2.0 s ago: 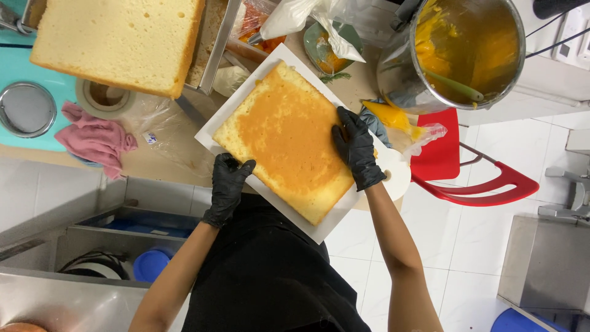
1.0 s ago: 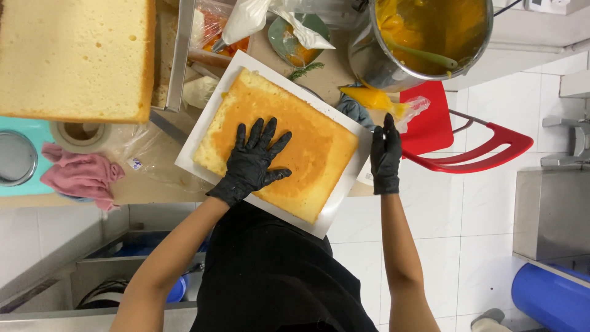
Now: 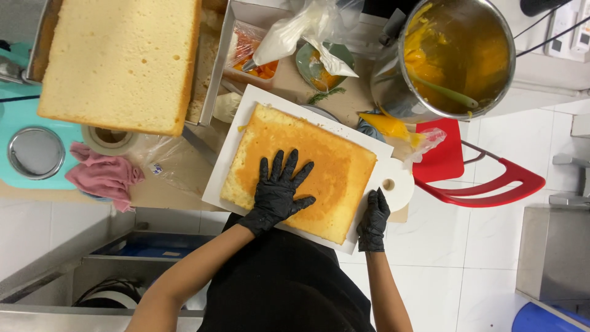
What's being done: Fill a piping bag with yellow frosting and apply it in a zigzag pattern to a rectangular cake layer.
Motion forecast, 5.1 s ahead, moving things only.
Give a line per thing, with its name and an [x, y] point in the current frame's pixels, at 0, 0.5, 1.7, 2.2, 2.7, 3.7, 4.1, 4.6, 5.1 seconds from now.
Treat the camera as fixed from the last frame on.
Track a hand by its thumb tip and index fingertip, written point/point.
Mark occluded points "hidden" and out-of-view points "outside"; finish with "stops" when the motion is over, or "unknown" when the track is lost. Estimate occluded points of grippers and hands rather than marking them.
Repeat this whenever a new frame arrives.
left hand: [313, 200]/[309, 162] [312, 198]/[304, 160] [280, 179]/[285, 141] [242, 170]/[217, 134] [239, 177]/[230, 155] [256, 192]/[216, 147] [257, 188]/[217, 146] stops
right hand: [372, 194]/[374, 187] [374, 188]/[373, 182] [341, 183]/[358, 162] [361, 210]/[380, 191] [343, 211]/[376, 192] [320, 236]/[363, 198] [318, 232]/[362, 196] [320, 230]/[364, 195] [323, 230]/[364, 194]

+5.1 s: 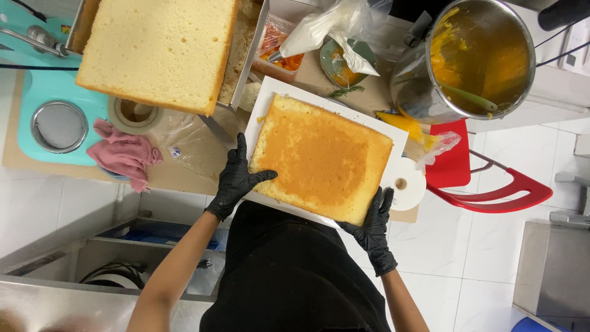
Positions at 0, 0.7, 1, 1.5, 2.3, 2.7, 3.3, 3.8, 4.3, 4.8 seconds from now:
left hand: [276, 176]/[236, 134] [315, 178]/[313, 140] [315, 175]/[313, 139] [315, 174]/[313, 138] [316, 163]/[308, 126] [317, 162]/[309, 126] [316, 163]/[308, 127] stops
right hand: [335, 224]/[379, 190] [318, 161]/[336, 134] [317, 160]/[335, 134] [317, 159]/[334, 133] [342, 144]/[349, 132] [353, 134]/[360, 119] [341, 164]/[360, 140] stops

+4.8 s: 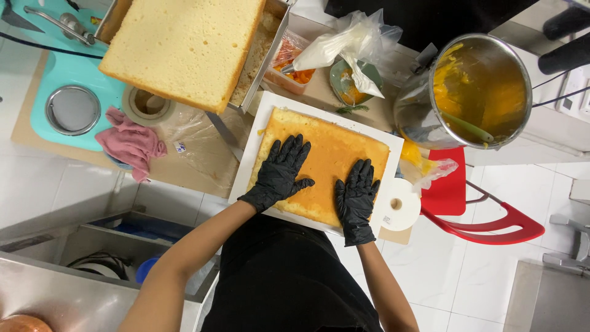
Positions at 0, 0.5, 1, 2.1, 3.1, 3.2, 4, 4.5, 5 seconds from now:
piping bag of yellow frosting: [414, 155] [414, 155] [409, 156] [490, 222] [459, 224] [462, 222] [303, 123] [309, 120] [293, 134]
left hand: [312, 183]/[307, 144] [312, 183]/[306, 145] [310, 184]/[300, 145] [234, 151]/[249, 155] [241, 151]/[247, 149] [237, 151]/[242, 151] [247, 170]/[252, 169] stops
right hand: [338, 181]/[360, 161] [339, 181]/[359, 161] [417, 164]/[411, 162] [523, 238]/[508, 211] [501, 229]/[502, 220] [501, 226]/[494, 219] [324, 107]/[318, 106] [328, 109]/[319, 113] [314, 118]/[310, 130]

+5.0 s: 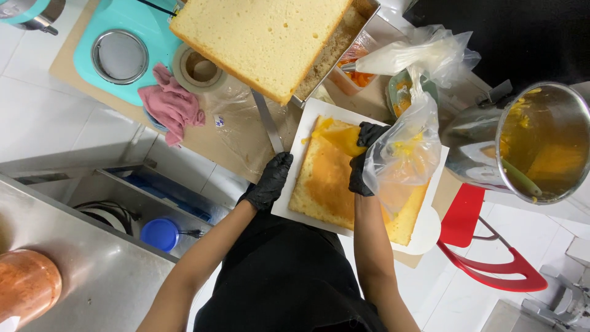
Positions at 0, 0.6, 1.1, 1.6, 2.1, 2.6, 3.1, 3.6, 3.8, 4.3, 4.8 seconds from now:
piping bag of yellow frosting: [360, 140] [362, 142] [386, 144] [370, 156] [385, 153] [371, 162] [389, 159] [399, 162] [365, 172] [393, 165] [406, 166]
right hand: [381, 128]/[373, 140] [382, 133]/[376, 137] [409, 140]/[401, 140] [396, 150]/[388, 154] [404, 153]/[401, 157] [414, 153]/[408, 158] [399, 160]/[388, 166] [428, 166]/[418, 168] [438, 192]/[428, 191] [458, 205]/[450, 202] [466, 211]/[460, 204]

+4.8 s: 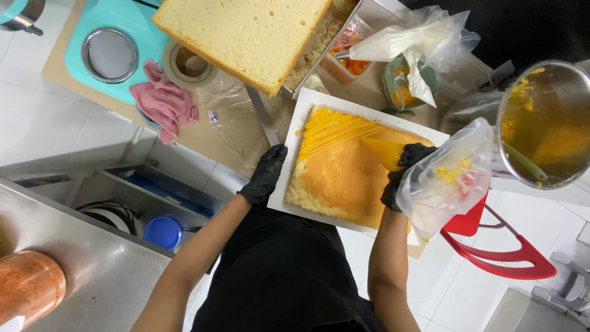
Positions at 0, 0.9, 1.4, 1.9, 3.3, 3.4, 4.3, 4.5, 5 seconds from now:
piping bag of yellow frosting: [401, 157] [395, 159] [427, 160] [426, 185] [407, 150] [414, 148] [337, 181] [334, 185] [407, 154]
left hand: [286, 149]/[290, 151] [281, 149]/[284, 151] [272, 153]/[277, 156] [269, 187]/[273, 186] stops
right hand: [463, 200]/[457, 193] [460, 155]/[461, 145] [483, 166]/[465, 168] [458, 186]/[457, 168] [437, 150]/[416, 148] [442, 145]/[430, 137] [326, 184]/[340, 182] [343, 172]/[335, 189] [424, 148]/[412, 149]

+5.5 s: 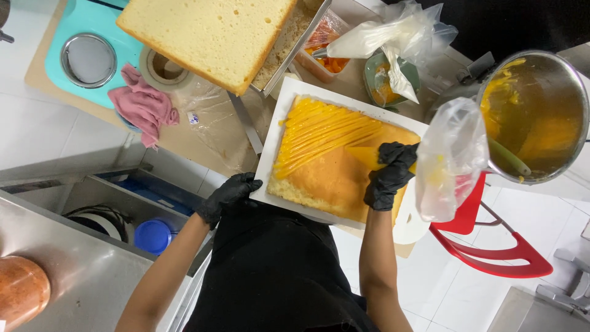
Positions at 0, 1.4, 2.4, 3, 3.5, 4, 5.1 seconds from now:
piping bag of yellow frosting: [383, 159] [425, 153] [397, 188] [330, 193] [385, 172] [437, 152] [359, 192]
right hand: [413, 149]/[394, 157] [454, 146]/[446, 137] [434, 185]/[415, 180] [347, 173]/[331, 190] [406, 158]/[383, 167] [446, 144]/[464, 136] [375, 178]/[355, 189]

